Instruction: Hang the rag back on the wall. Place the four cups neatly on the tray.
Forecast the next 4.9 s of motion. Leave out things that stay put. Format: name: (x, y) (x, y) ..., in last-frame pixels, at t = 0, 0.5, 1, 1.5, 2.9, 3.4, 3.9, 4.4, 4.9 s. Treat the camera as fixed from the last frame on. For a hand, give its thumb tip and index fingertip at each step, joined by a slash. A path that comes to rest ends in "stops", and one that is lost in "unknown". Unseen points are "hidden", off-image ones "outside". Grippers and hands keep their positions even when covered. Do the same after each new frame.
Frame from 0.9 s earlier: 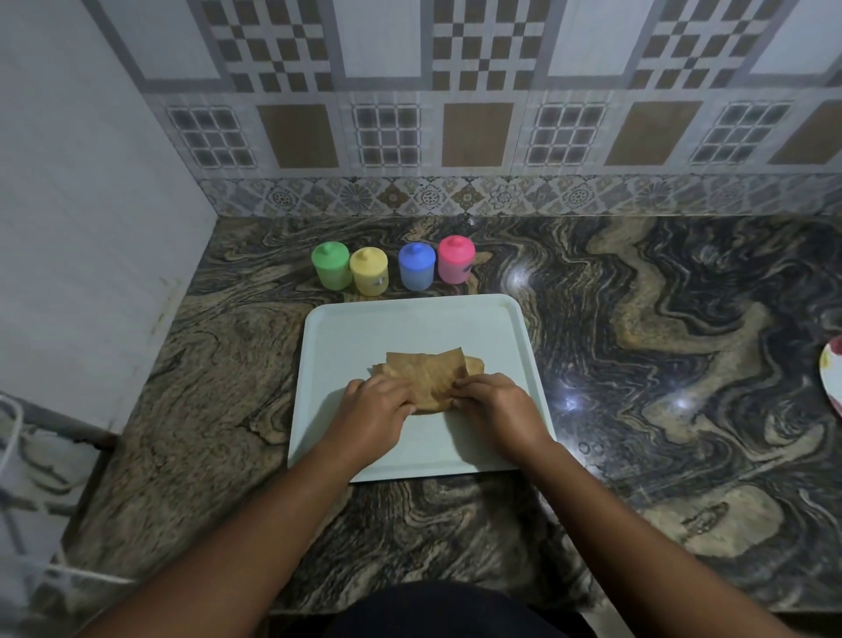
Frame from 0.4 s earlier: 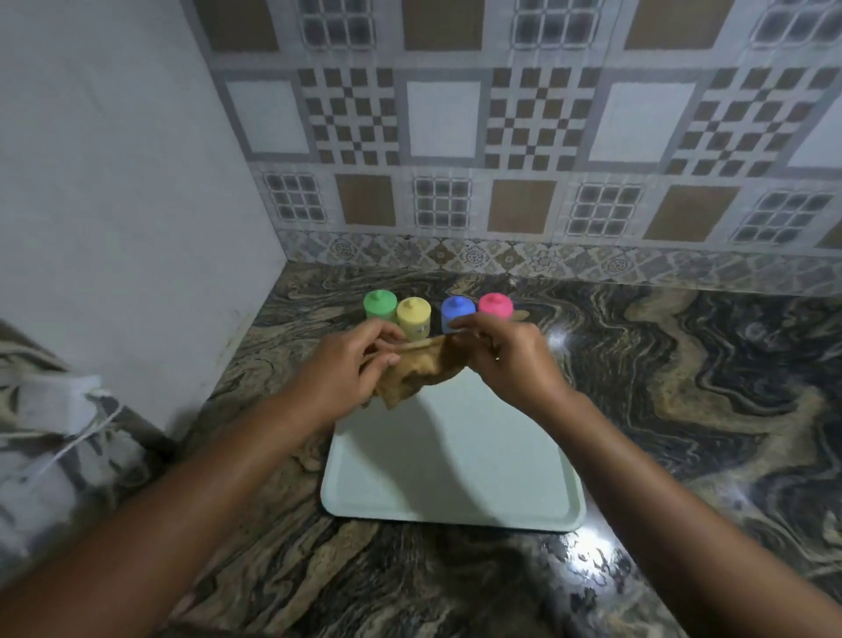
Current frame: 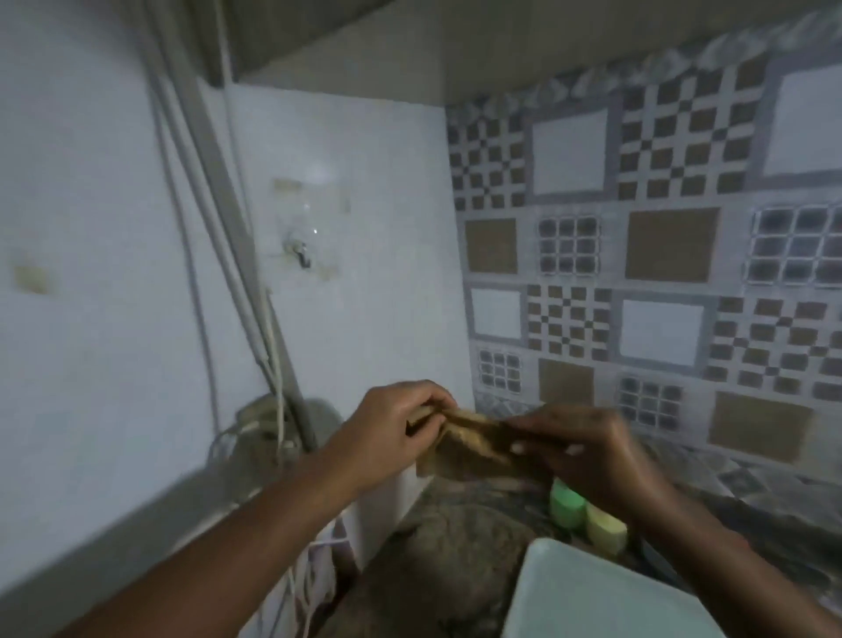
brown rag: (476, 445) (326, 281) (308, 290) (318, 301) hidden hidden hidden hidden hidden
green lidded cup: (567, 504) (567, 504) hidden hidden (571, 498) (572, 500) (556, 529) (556, 549) (554, 548)
yellow lidded cup: (606, 529) hidden hidden hidden (600, 517) (596, 515) (599, 541) (589, 562) (594, 568)
left hand: (441, 420)/(455, 409) (315, 271)/(316, 265) (278, 297)/(287, 279) (316, 344)/(324, 343) (570, 519)/(559, 464) (567, 512)/(576, 477) (564, 554)/(564, 508) (561, 574)/(559, 526) (561, 557)/(558, 499)
right hand: (520, 437)/(506, 413) (369, 271)/(346, 252) (333, 265)/(317, 261) (350, 327)/(317, 288) (605, 525)/(606, 470) (606, 526)/(605, 506) (606, 558)/(610, 529) (593, 578)/(596, 543) (601, 598)/(608, 517)

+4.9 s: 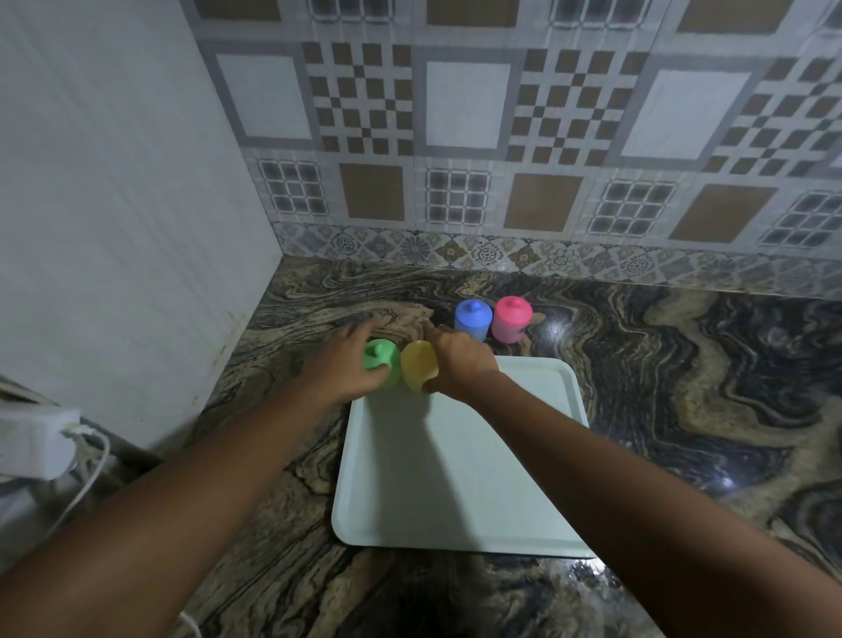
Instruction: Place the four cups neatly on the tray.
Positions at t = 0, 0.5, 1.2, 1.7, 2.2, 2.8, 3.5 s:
green lidded cup: (382, 362) hidden hidden (376, 362) (376, 362) (376, 362) (406, 285)
yellow lidded cup: (418, 366) (423, 372) (423, 372) (423, 372) (423, 372) (423, 372) (443, 291)
blue lidded cup: (472, 320) (476, 319) (480, 318) (462, 360) (459, 365) (456, 366) (479, 291)
pink lidded cup: (510, 318) (511, 318) (511, 313) (498, 360) (496, 365) (497, 368) (518, 295)
pale green tray: (463, 454) (463, 454) (463, 454) (463, 454) (463, 454) (466, 452) (481, 369)
left hand: (388, 368)/(380, 316) (487, 329)/(470, 283) (480, 327)/(486, 300) (470, 369)/(473, 338) (476, 363)/(463, 321) (358, 436)/(348, 430) (375, 349)/(377, 337)
right hand: (426, 387)/(427, 318) (516, 334)/(527, 280) (510, 314)/(512, 304) (496, 374)/(501, 345) (500, 384)/(519, 337) (590, 463)/(587, 460) (599, 387)/(594, 385)

